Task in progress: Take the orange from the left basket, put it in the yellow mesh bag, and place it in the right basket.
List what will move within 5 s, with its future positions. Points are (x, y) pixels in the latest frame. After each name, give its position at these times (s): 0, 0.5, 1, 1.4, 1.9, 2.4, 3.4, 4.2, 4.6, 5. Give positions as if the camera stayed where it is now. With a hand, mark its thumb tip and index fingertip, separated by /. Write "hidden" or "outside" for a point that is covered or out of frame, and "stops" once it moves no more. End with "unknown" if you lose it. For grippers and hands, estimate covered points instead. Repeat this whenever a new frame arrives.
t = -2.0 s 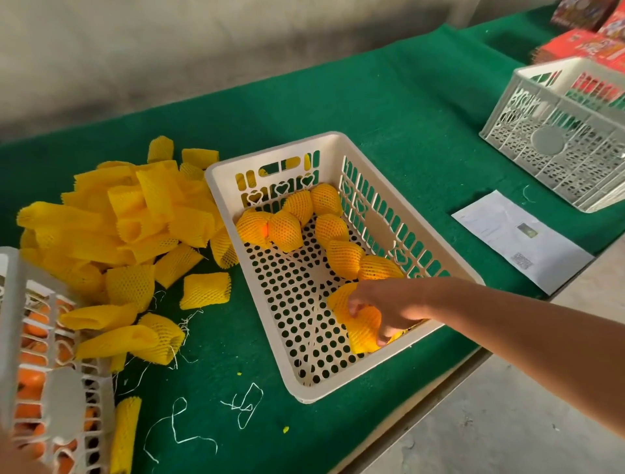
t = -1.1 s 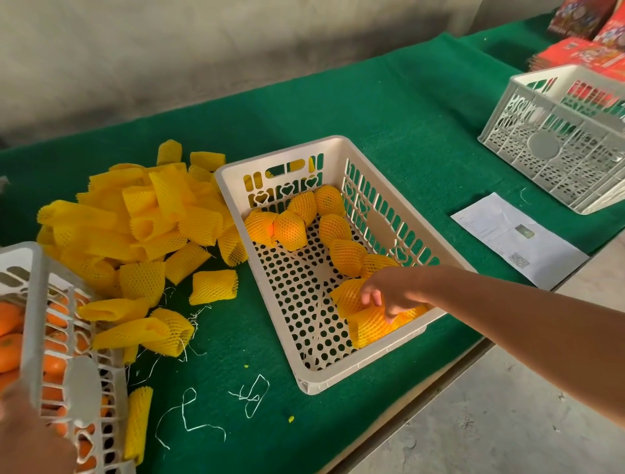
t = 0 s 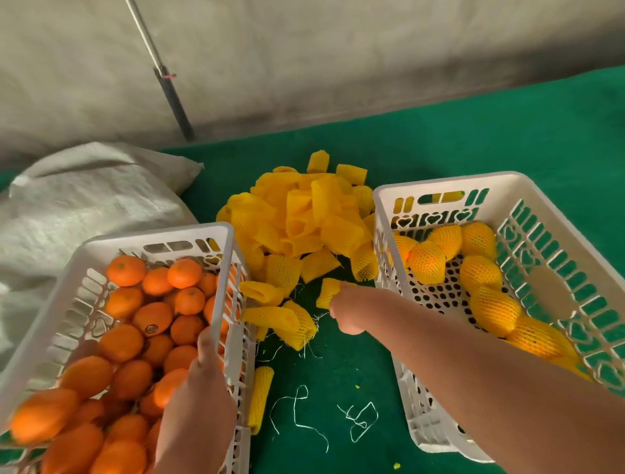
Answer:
yellow foam mesh sleeve: (260, 399) (260, 399) (255, 400) (263, 399) (283, 376) (256, 334) (253, 333) (274, 342) stops

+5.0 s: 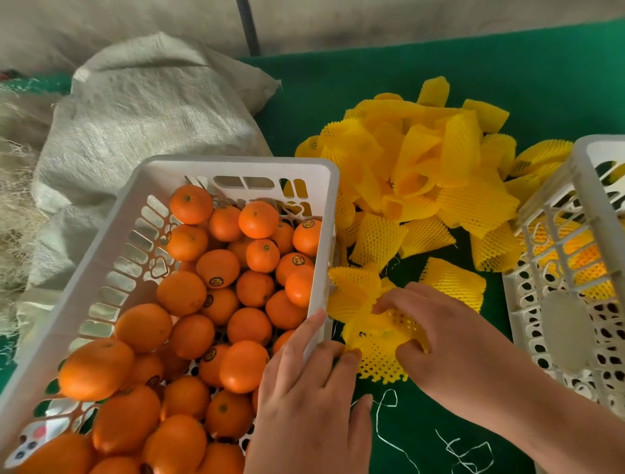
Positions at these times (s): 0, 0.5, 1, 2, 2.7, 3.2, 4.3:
yellow foam mesh sleeve: (379, 342) (376, 348) (382, 362) (386, 360) (385, 363) (388, 363) (400, 337)
orange with sticker: (244, 366) (244, 366) (244, 366) (247, 369) (243, 336) (374, 315) (427, 287)
left hand: (374, 407)/(364, 371) (371, 402)/(360, 356) (342, 375)/(361, 351) (246, 392)/(251, 331) (265, 355)/(230, 299) (360, 328)/(369, 282) (432, 310)/(409, 259)
right hand: (397, 341)/(369, 313) (360, 374)/(352, 308) (370, 396)/(356, 312) (375, 400)/(361, 318) (373, 397)/(360, 317) (372, 380)/(374, 334) (384, 335)/(392, 289)

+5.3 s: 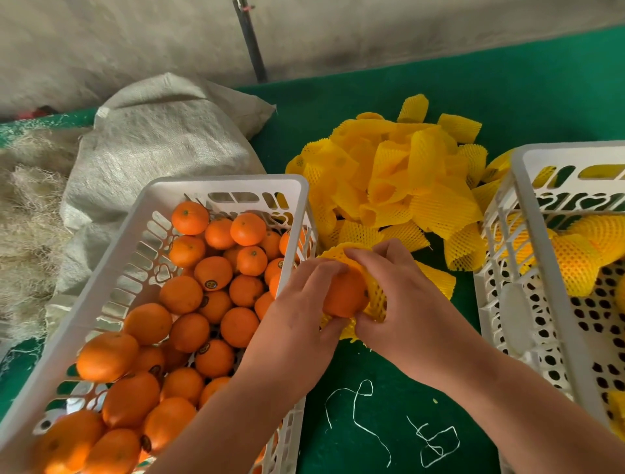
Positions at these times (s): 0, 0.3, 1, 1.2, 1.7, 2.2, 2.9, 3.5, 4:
yellow foam mesh sleeve: (363, 288) (365, 291) (338, 280) (334, 270) (340, 267) (334, 274) (354, 288) outside outside
orange with sticker: (344, 290) (346, 295) (333, 280) (332, 273) (334, 269) (329, 275) (354, 290) outside (624, 329)
left hand: (350, 317)/(353, 265) (349, 314)/(352, 264) (330, 315)/(326, 265) (324, 316)/(320, 270) (320, 298)/(318, 248) (360, 316)/(297, 224) (326, 284)/(307, 225) (338, 301)/(344, 288) (337, 311)/(345, 298)
right hand: (342, 315)/(343, 247) (354, 312)/(338, 250) (362, 267)/(382, 204) (319, 318)/(346, 227) (334, 295)/(342, 236) (353, 261)/(325, 273) (356, 277)/(347, 260) outside (623, 321)/outside

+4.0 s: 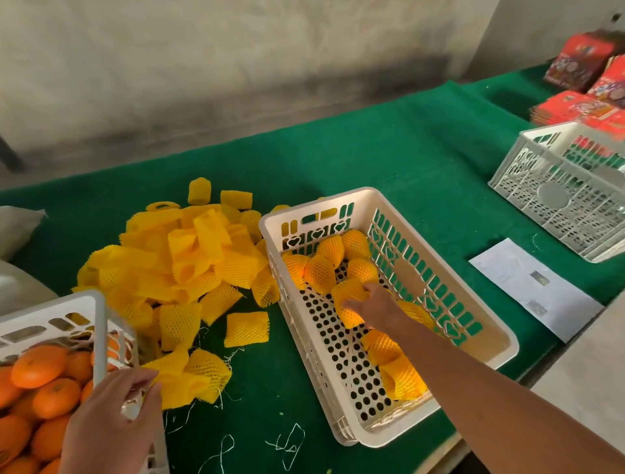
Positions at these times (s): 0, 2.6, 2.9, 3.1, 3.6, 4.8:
yellow foam mesh sleeve: (350, 301) hidden hidden hidden (349, 314) (349, 314)

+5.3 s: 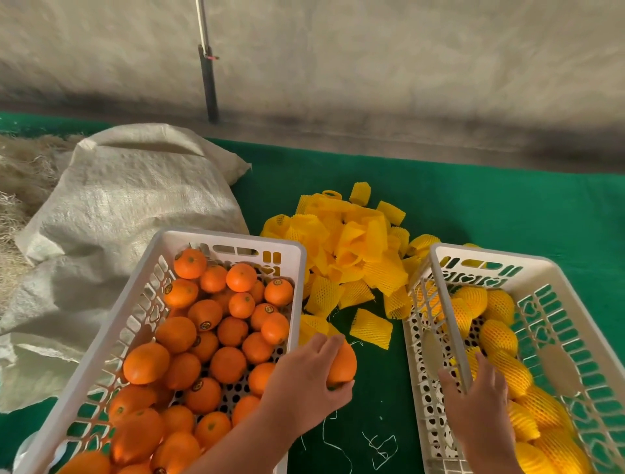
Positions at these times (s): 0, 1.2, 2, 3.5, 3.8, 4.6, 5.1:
large orange: (339, 363) (342, 377) outside (355, 440) (367, 446) (350, 438) (361, 444)
yellow foam mesh sleeve: hidden (359, 350) (423, 413) (387, 473) (396, 470) (374, 446) (372, 456)
left hand: (360, 383)/(345, 333) (351, 395)/(351, 355) outside/(411, 433) (371, 446)/(348, 400) (390, 466)/(359, 402) (375, 456)/(339, 389) (359, 467)/(334, 406)
right hand: (437, 374)/(475, 358) (370, 354)/(380, 350) (438, 388)/(430, 382) (365, 471)/(372, 422) outside/(385, 407) outside/(357, 423) outside/(426, 385)

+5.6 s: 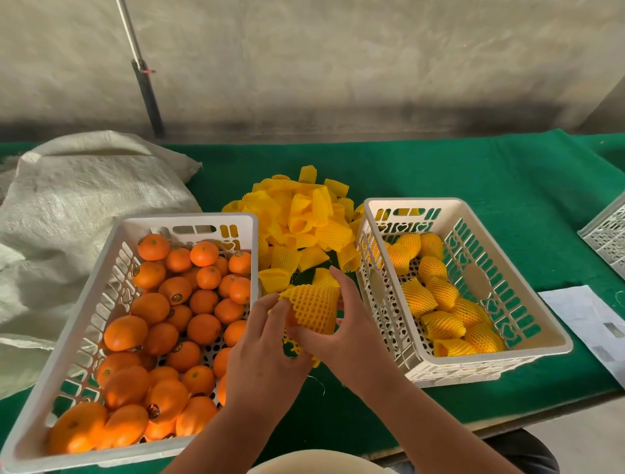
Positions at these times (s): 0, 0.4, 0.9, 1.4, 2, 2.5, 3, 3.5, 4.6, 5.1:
large orange: (310, 311) (315, 311) (327, 308) (303, 311) (407, 276) (418, 286) (391, 272) (390, 270) hidden hidden
yellow foam mesh sleeve: (311, 311) (316, 310) (325, 309) (303, 311) (405, 277) (418, 286) (391, 272) (390, 270) hidden hidden
left hand: (315, 345)/(288, 302) (324, 342)/(297, 302) (287, 288)/(290, 288) (321, 325)/(293, 278) (301, 356)/(291, 317) (284, 357)/(283, 355) unknown
right hand: (288, 328)/(331, 264) (300, 312)/(341, 268) (316, 331)/(349, 261) (313, 322)/(330, 275) (406, 267)/(420, 250) (412, 267)/(430, 274) (392, 253)/(409, 275) (394, 265)/(402, 271) (387, 281)/(389, 281) (389, 284)/(391, 282)

